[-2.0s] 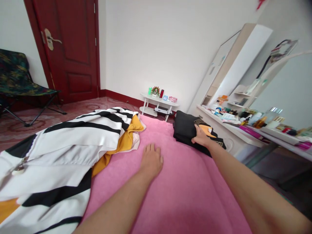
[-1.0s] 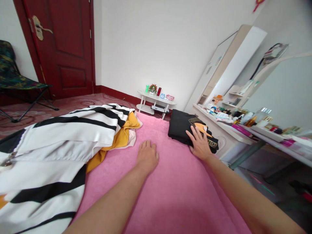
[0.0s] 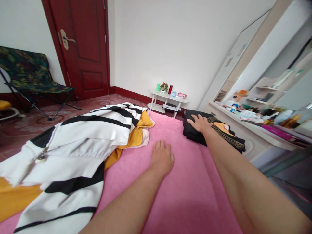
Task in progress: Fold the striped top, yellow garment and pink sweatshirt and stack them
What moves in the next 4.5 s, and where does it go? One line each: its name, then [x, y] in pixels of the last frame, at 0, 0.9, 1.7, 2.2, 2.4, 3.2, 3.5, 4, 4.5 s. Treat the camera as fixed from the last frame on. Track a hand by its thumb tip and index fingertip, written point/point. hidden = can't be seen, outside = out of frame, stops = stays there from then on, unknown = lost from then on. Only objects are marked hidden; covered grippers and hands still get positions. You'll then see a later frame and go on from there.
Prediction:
black and white striped top: [83, 146] [83, 146] [96, 147] [91, 144] [64, 178] [170, 206] [166, 197] hidden [183, 202]
left hand: [172, 153]/[169, 146] [174, 158]/[170, 147] [114, 114]/[105, 105] [101, 88]/[100, 89] [168, 33]/[161, 51] [164, 163]/[159, 142] [145, 160]/[141, 155] [242, 217]/[227, 194] [181, 200]/[180, 182]
right hand: [187, 119]/[192, 116] [176, 173]/[173, 165] [180, 175]/[175, 172] [179, 175]/[175, 174] [194, 168]/[186, 163] [243, 176]/[228, 172] [222, 169]/[215, 165] unknown

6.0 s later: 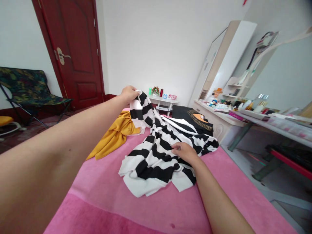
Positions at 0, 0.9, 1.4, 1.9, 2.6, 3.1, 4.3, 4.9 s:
black and white striped top: [161, 148] [163, 151] [172, 132] [164, 170] [165, 171] [165, 169] [171, 184] [172, 181]
right hand: [173, 151]/[172, 149] [188, 187]/[182, 171] [228, 130]/[228, 123] unknown

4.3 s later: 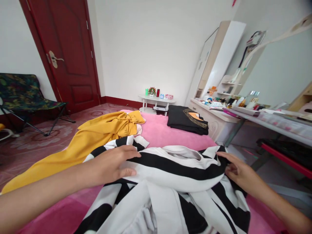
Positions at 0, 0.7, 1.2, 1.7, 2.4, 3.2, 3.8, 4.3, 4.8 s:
black and white striped top: [168, 182] [168, 179] [160, 169] [158, 174] [160, 172] [153, 169] [155, 167] stops
yellow garment: [95, 138] [95, 138] [95, 138] [95, 138] [95, 138] [95, 138] [95, 138] [94, 139] [95, 144]
left hand: [135, 169]/[141, 157] [116, 144]/[112, 147] [144, 113]/[146, 110] [149, 145]/[149, 142] [142, 142]/[146, 143] [124, 143]/[126, 132] [128, 115]/[127, 107] [123, 99]/[124, 97] [135, 131]/[139, 118]
right hand: [224, 168]/[217, 155] [244, 151]/[245, 155] [201, 126]/[202, 118] [218, 206]/[208, 188] [197, 164]/[205, 173] [194, 175]/[204, 182] stops

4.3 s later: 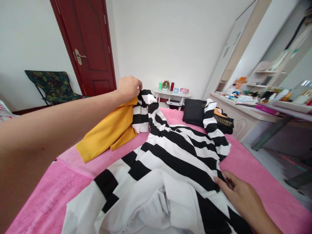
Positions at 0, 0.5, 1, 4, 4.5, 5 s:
black and white striped top: [171, 166] [172, 164] [169, 165] [187, 126] [193, 110] [183, 156]
left hand: [139, 90]/[140, 88] [149, 124]/[153, 111] [147, 82]/[149, 76] unknown
right hand: [214, 178]/[227, 188] [215, 178]/[226, 188] [215, 178]/[227, 187] [266, 116]/[259, 116] [279, 89]/[274, 87] [241, 201]/[223, 173]

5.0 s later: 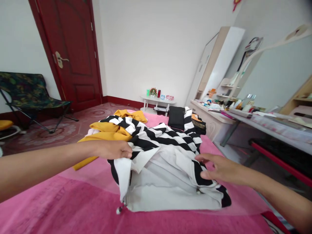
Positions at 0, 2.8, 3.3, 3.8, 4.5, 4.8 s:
black and white striped top: [166, 153] hidden [163, 165] [171, 154] [166, 154] [166, 156]

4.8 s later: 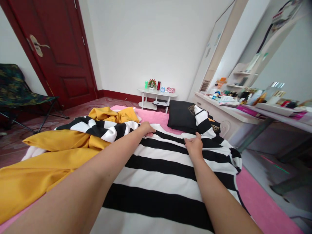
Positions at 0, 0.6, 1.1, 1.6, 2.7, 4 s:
black and white striped top: [166, 170] [165, 172] [167, 183] stops
left hand: [155, 132]/[154, 131] [152, 126]/[153, 123] [164, 140]/[158, 132] [146, 145]/[144, 138] [155, 151]/[153, 141] [164, 138]/[162, 131]
right hand: [186, 138]/[196, 132] [185, 133]/[189, 129] [175, 138]/[182, 132] [205, 157]/[214, 154] [192, 157]/[194, 157] [184, 139]/[188, 135]

